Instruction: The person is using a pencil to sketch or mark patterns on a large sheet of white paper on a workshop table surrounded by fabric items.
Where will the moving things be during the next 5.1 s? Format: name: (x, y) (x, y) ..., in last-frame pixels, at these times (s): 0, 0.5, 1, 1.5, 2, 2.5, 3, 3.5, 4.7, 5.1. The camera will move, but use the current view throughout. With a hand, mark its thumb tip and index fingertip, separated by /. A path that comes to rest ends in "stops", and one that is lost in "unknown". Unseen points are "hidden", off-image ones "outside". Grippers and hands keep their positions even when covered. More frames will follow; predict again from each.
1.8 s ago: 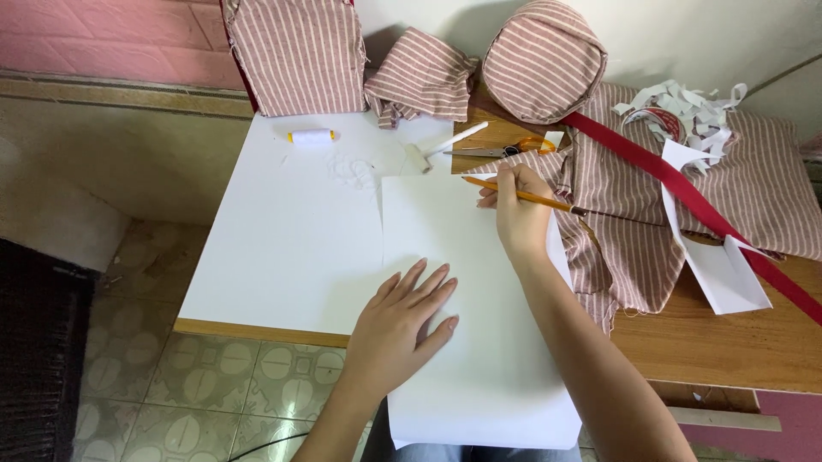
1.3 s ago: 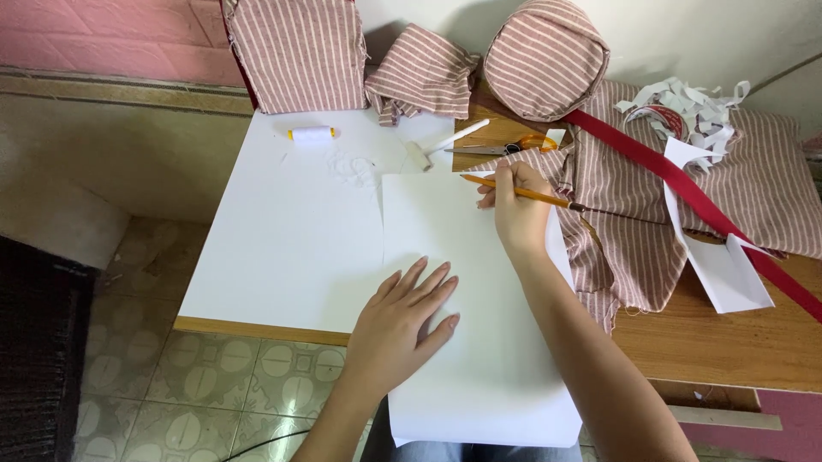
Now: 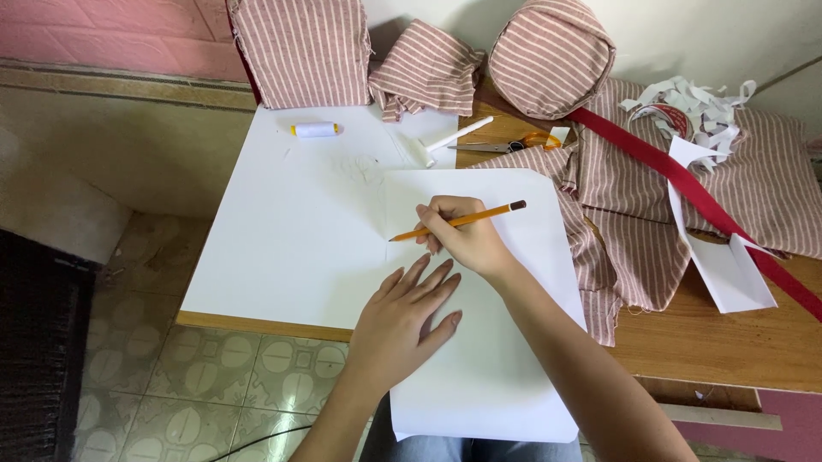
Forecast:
orange pencil: (457, 222) (456, 217) (483, 188) (518, 180) (562, 188) (634, 236) (694, 362) (642, 368) (642, 309) (643, 309)
large white paper sheet with clipped corner: (480, 304) (481, 304) (480, 303) (480, 303) (487, 303) (490, 307) (492, 311) (500, 307) (499, 288) (499, 288)
left hand: (457, 313)/(457, 279) (456, 315)/(456, 281) (456, 315)/(457, 282) (457, 314)/(457, 278) (458, 315)/(459, 278) (464, 316)/(466, 277) (466, 318)/(466, 278) (411, 290)/(359, 222) (408, 265)/(402, 245) (409, 267)/(404, 248)
right hand: (419, 209)/(430, 236) (418, 204)/(426, 231) (451, 171)/(449, 195) (493, 158)/(483, 177) (536, 165)/(527, 188) (601, 214)/(589, 228) (669, 320)/(643, 314) (582, 332)/(625, 343) (590, 280)/(628, 293) (591, 280)/(629, 293)

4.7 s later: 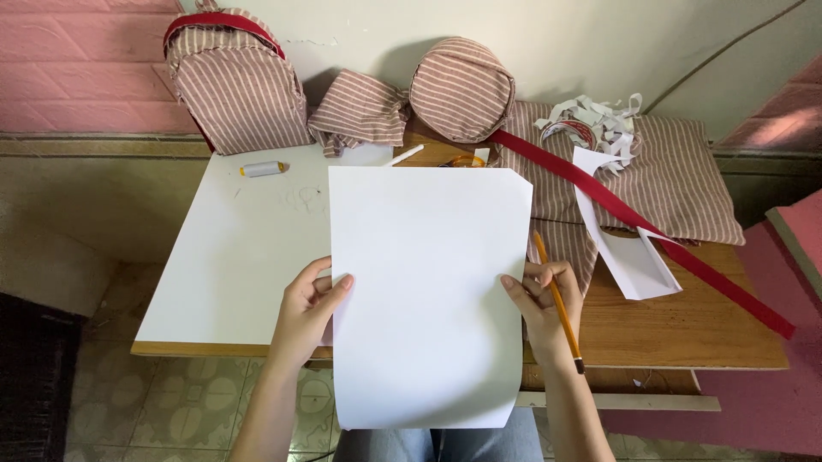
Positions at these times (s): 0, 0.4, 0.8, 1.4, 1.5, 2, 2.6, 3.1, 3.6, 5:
orange pencil: (557, 302) (556, 302) (563, 298) (515, 288) (504, 285) (501, 286) (425, 263) (418, 276) stops
large white paper sheet with clipped corner: (429, 295) (428, 295) (427, 298) (446, 333) (445, 331) (450, 326) (451, 329) (450, 324) (449, 325) (448, 330)
left hand: (343, 281)/(342, 264) (344, 282)/(343, 267) (345, 279)/(346, 266) (360, 296)/(356, 276) (361, 296)/(354, 277) (361, 297)/(355, 287) (364, 299)/(336, 261) (376, 299)/(371, 268) stops
right hand: (512, 281)/(544, 289) (511, 280)/(543, 288) (510, 277)/(538, 282) (513, 250)/(500, 238) (498, 256)/(498, 251) (495, 262)/(496, 257) (411, 253)/(414, 244) (416, 274)/(405, 265) stops

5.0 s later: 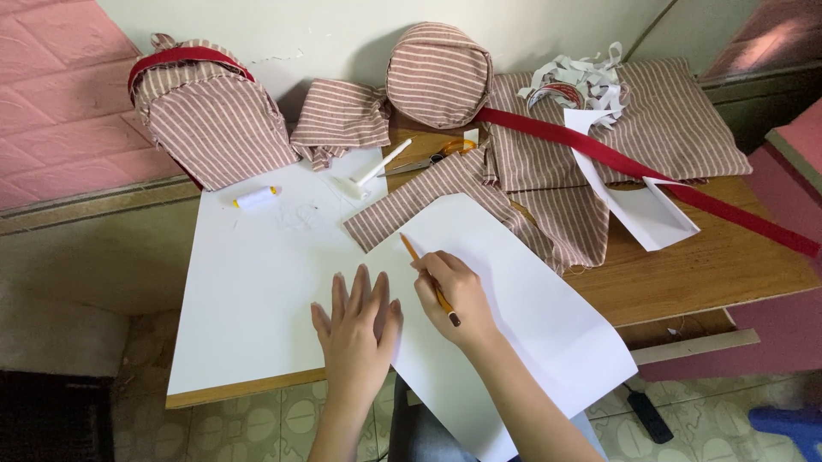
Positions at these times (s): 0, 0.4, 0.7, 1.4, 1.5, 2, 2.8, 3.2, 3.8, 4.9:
orange pencil: (430, 278) (433, 281) (467, 260) (447, 271) (430, 275) (438, 276) (421, 277) (458, 262) (455, 272) (430, 275)
left hand: (397, 308)/(386, 278) (397, 308)/(386, 278) (397, 308)/(387, 279) (398, 309)/(387, 279) (398, 309)/(387, 279) (397, 309)/(387, 279) (397, 309)/(385, 278) (397, 308)/(387, 278) (397, 308)/(387, 279) (381, 308)/(337, 268)
right hand: (429, 276)/(418, 270) (430, 276)/(419, 270) (461, 259)/(454, 251) (446, 270)/(439, 259) (429, 271)/(423, 263) (439, 274)/(432, 263) (418, 277)/(411, 269) (456, 259)/(450, 253) (453, 272)/(444, 258) (427, 276)/(417, 272)

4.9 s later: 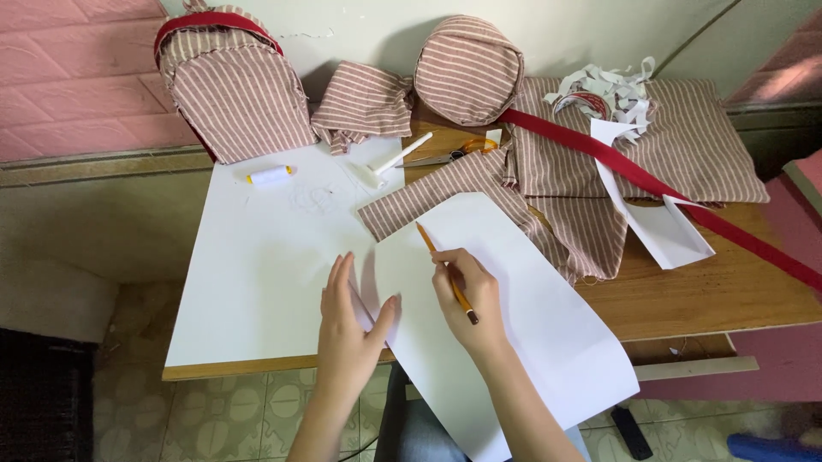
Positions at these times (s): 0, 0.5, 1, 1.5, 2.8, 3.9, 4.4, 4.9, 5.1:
orange pencil: (446, 272) (460, 243) (458, 255) (453, 257) (446, 284) (454, 258) (449, 264) (448, 284) (447, 281)
left hand: (395, 301)/(352, 255) (378, 299)/(349, 268) (383, 307)/(349, 269) (365, 291)/(343, 268) (352, 268)/(345, 277) (348, 272)/(343, 275) stops
right hand: (442, 273)/(433, 267) (442, 229)/(435, 232) (450, 232)/(435, 248) (444, 237)/(430, 257) (435, 253)/(424, 285) (444, 236)/(425, 259) (438, 244)/(420, 267) (430, 262)/(415, 292) (434, 270)/(418, 294)

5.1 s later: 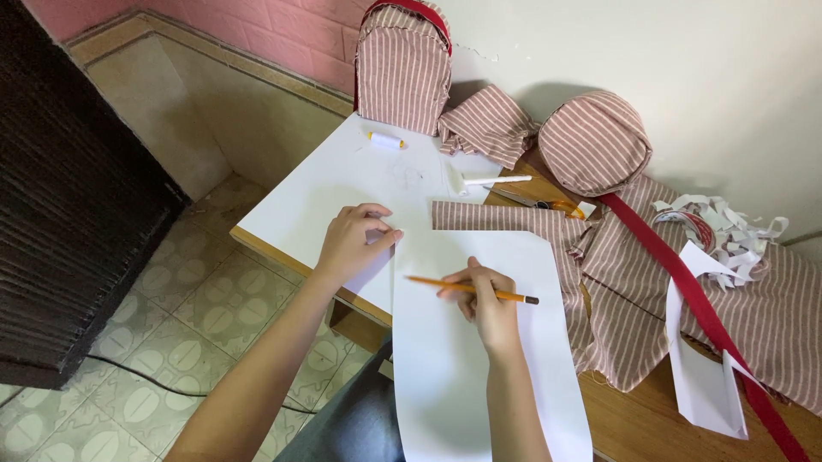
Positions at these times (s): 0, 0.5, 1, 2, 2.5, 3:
orange pencil: (471, 289) (539, 281) (640, 340) (662, 387) (655, 386) (646, 298)
large white paper sheet with clipped corner: (487, 353) (482, 354) (490, 329) (493, 295) (490, 283) (462, 237)
left hand: (398, 237)/(393, 239) (414, 246)/(410, 241) (431, 203)/(431, 197) (438, 282)/(397, 280) (434, 274)/(403, 283) (406, 256)/(395, 261)
right hand: (466, 273)/(442, 284) (577, 277)/(527, 249) (592, 322)/(624, 349) (658, 381)/(635, 361) (665, 384)/(658, 381) (660, 334)/(637, 294)

